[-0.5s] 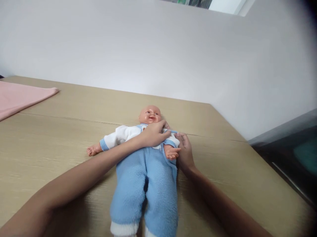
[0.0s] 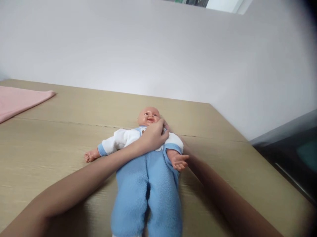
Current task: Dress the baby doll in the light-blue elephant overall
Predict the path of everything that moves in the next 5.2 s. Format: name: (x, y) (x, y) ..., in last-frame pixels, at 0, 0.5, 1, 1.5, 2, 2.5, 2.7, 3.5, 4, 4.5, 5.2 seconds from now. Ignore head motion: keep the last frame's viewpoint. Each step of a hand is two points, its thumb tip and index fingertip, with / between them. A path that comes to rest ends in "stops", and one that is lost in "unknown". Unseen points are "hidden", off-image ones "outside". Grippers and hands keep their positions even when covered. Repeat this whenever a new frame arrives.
baby doll: (148, 148) (148, 148) (148, 148) (148, 149) (147, 152) (149, 153) (148, 154) (149, 153) (148, 157) stops
left hand: (166, 132)/(167, 130) (163, 131)/(167, 129) (158, 129)/(162, 128) (162, 131)/(162, 130) (166, 136)/(165, 133) (126, 145)/(127, 145) (127, 146)/(126, 151) (125, 144)/(123, 150) (122, 165)/(118, 152) outside/(113, 221) outside

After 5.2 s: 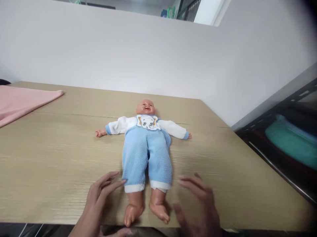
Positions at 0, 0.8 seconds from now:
left hand: (125, 219)/(121, 183) (168, 134)/(168, 120)
right hand: (179, 197)/(180, 184) (179, 132)/(182, 125)

